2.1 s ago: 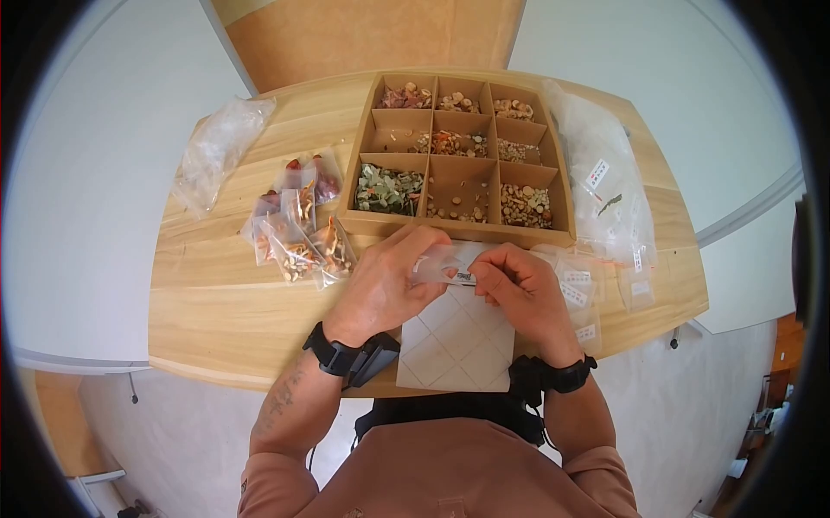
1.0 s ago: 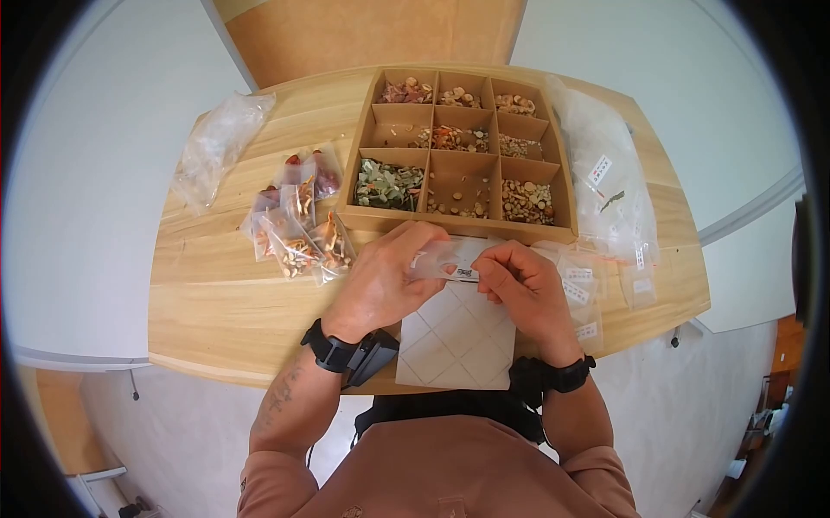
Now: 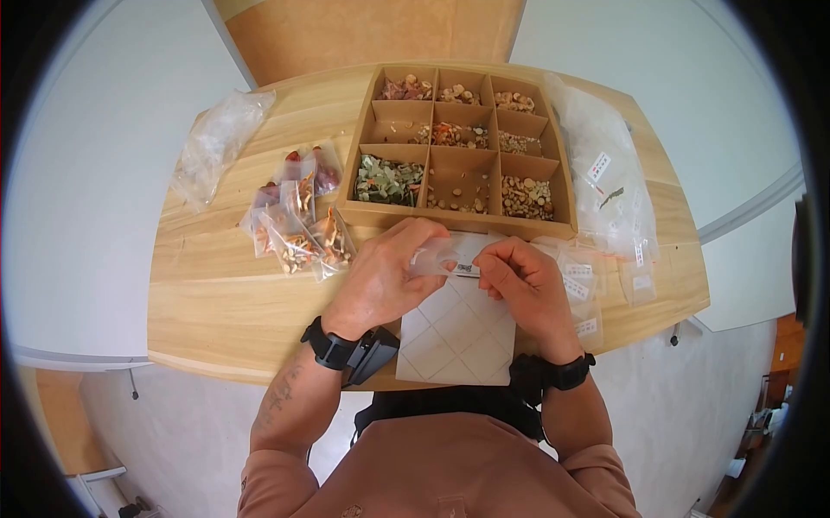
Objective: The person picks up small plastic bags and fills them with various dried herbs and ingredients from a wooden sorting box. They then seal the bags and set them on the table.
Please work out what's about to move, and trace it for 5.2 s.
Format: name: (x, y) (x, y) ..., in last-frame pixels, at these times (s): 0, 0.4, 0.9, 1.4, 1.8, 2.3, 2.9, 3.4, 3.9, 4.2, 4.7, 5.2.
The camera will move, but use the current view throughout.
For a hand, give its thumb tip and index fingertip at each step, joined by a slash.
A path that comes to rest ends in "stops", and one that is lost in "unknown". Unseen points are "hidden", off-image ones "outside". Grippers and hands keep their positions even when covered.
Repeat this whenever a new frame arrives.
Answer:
small clear plastic bag: (437, 256) (436, 256) (436, 256) (436, 257) (437, 257) (436, 258) (435, 259) (435, 260) (432, 255) (418, 241) (404, 262) (380, 250)
left hand: (446, 267)/(441, 231) (447, 268)/(440, 231) (448, 269)/(441, 231) (449, 269)/(442, 234) (448, 270)/(441, 235) (447, 269)/(440, 238) (447, 266)/(442, 239) (445, 267)/(441, 241) (446, 264)/(443, 238) (442, 263)/(448, 225) (438, 275)/(447, 236) (422, 261)/(423, 217)
right hand: (483, 263)/(479, 264) (482, 264)/(479, 265) (483, 264)/(478, 266) (484, 267)/(480, 269) (486, 267)/(481, 268) (488, 268)/(482, 270) (486, 267)/(481, 268) (483, 268)/(480, 268) (475, 261)/(473, 260) (542, 220)/(539, 214) (542, 192)/(539, 184) (491, 154)/(482, 146)

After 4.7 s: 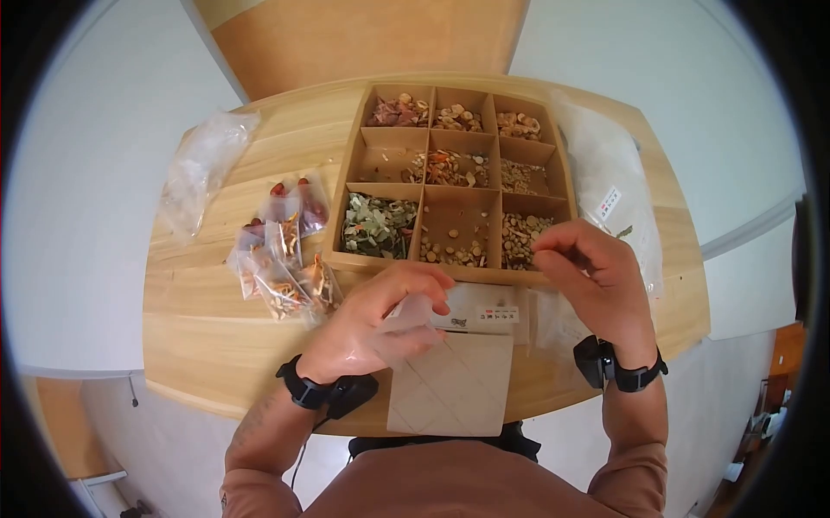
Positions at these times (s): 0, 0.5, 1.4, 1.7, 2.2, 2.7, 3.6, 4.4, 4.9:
small clear plastic bag: (393, 326) (367, 318) (346, 317) (348, 318) (389, 300) (400, 293) (388, 297) (426, 218) (456, 191)
handful of round brown herb slices: hidden hidden hidden hidden hidden hidden hidden (509, 176) (522, 150)
left hand: (429, 337)/(439, 301) (412, 327)/(413, 283) (413, 325)/(401, 280) (413, 324)/(400, 283) (411, 313)/(406, 271) (418, 309)/(408, 268) (415, 301)/(409, 267) (449, 248)/(444, 209) (476, 223)/(461, 184)
right hand: (546, 255)/(544, 245) (492, 209)/(482, 197) (456, 244)/(442, 237) (466, 239)/(452, 227) (436, 261)/(421, 247) (424, 257)/(423, 256) (403, 235)/(430, 244) (541, 132)/(523, 139) (567, 94)/(542, 104)

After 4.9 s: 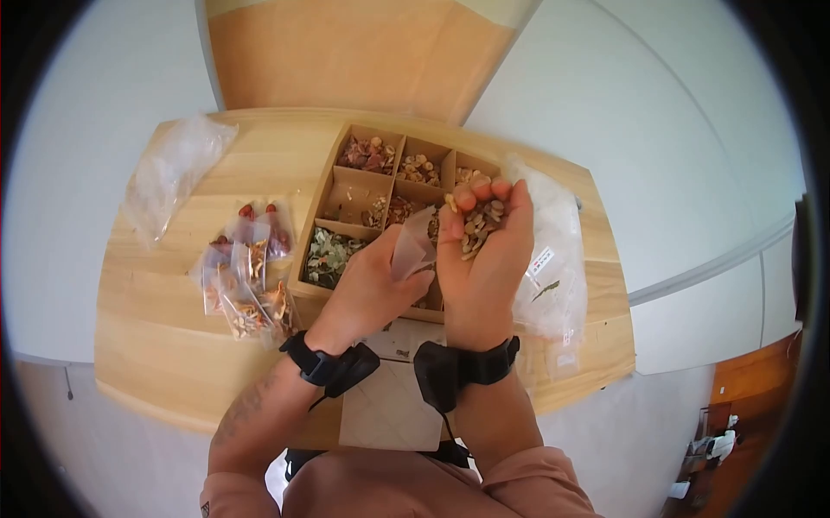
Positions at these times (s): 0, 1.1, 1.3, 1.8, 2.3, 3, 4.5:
small clear plastic bag: (415, 245) (410, 246) (409, 246) (396, 246) (355, 245) stops
handful of round brown herb slices: (477, 225) (421, 235) hidden hidden hidden hidden hidden
left hand: (429, 274)/(420, 239) (428, 278)/(409, 251) (429, 277)/(409, 248) (414, 277)/(404, 240) (381, 272)/(373, 235) stops
right hand: (524, 183)/(501, 193) (490, 169)/(457, 194) (478, 170)/(442, 202) (509, 166)/(472, 193) (421, 201)/(415, 207) (390, 221)/(397, 211) (433, 164)/(424, 177)

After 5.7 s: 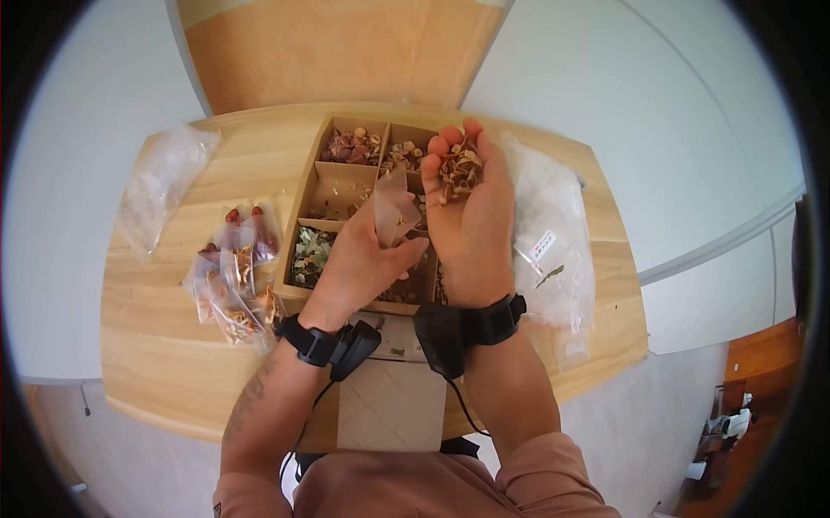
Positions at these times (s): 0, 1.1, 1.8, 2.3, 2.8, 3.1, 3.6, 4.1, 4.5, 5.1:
small clear plastic bag: (394, 208) (405, 212) (406, 212) (404, 212) (404, 214) (403, 213) (405, 211) (404, 211) (404, 212) (407, 223)
handful of orange and tan dried herb strips: (459, 170) (437, 183) (434, 177) (424, 184) (420, 191) (422, 193) (424, 195) hidden hidden hidden
left hand: (425, 245)/(410, 202) (430, 243)/(413, 215) (428, 247)/(413, 218) (428, 246)/(417, 215) (425, 246)/(414, 217) (424, 245)/(415, 217) (424, 247)/(415, 220) (422, 247)/(415, 219) (421, 244)/(417, 206) (428, 248)/(422, 217)
right hand: (488, 135)/(465, 127) (471, 131)/(449, 127) (473, 131)/(449, 133) (457, 136)/(430, 140) (447, 148)/(438, 124) (449, 148)/(441, 137) (462, 146)/(433, 143) (467, 147)/(434, 140) (447, 155)/(418, 153) (443, 157)/(410, 158)

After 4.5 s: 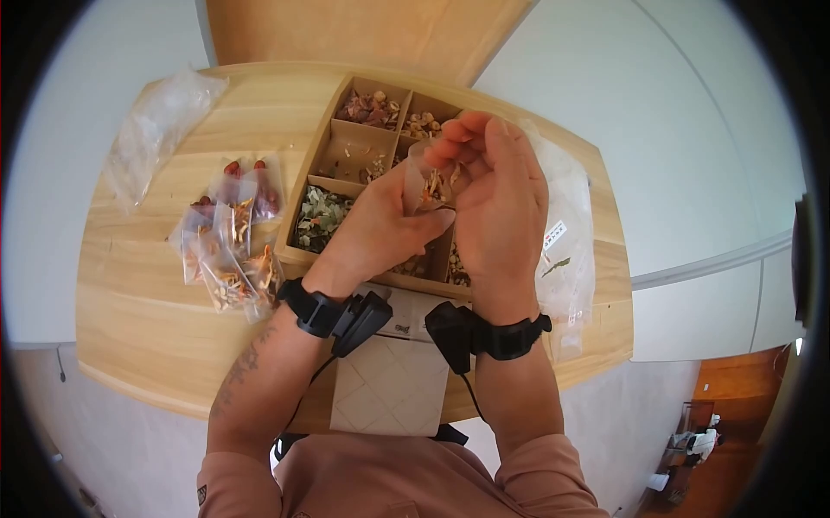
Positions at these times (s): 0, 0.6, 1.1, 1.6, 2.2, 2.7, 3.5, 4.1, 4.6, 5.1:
small clear plastic bag: (432, 180) (433, 191) (419, 176) (173, 259) (182, 273) (197, 284) (188, 308) stops
left hand: (448, 215)/(445, 176) (454, 221)/(449, 188) (447, 233)/(443, 177) (202, 294)/(195, 246) (195, 300)/(192, 264) (195, 297)/(184, 254) (179, 296)/(162, 244) (141, 281)/(133, 249) (164, 368)/(149, 348) (165, 362)/(150, 346)
right hand: (502, 124)/(470, 117) (503, 125)/(463, 120) (543, 143)/(517, 133) (429, 181)/(421, 171) (428, 215)/(424, 196) (424, 226)/(424, 211) (604, 281)/(597, 268) (555, 350)/(557, 338) (557, 358)/(577, 333) (564, 353)/(576, 326)

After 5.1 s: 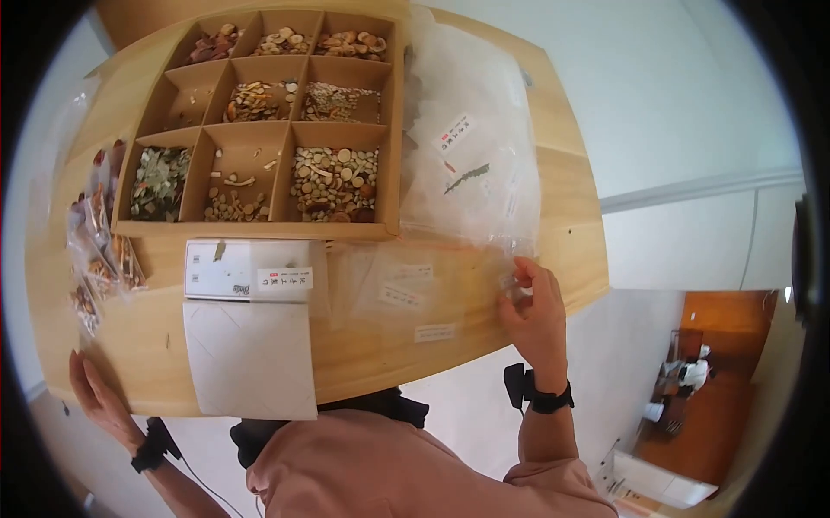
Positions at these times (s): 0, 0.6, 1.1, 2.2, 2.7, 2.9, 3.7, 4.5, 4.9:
small clear plastic bag with label: (516, 277) (532, 304) (240, 413) (121, 341) (130, 366) (134, 377) (154, 383) (181, 394) (180, 394)
left hand: (84, 364)/(75, 352) (78, 366)/(68, 353) (269, 401)/(245, 364) (144, 310)/(108, 251) (138, 323)/(117, 265) (138, 326)/(120, 273) (166, 351)/(145, 301) (209, 375)/(177, 312) (215, 369)/(176, 292)
right hand: (505, 298)/(519, 261) (520, 304)/(535, 278) (294, 358)/(306, 297) (202, 285)/(198, 274) (203, 319)/(199, 315) (202, 339)/(199, 332) (196, 351)/(199, 335) (194, 353)/(190, 321) (196, 367)/(193, 324)

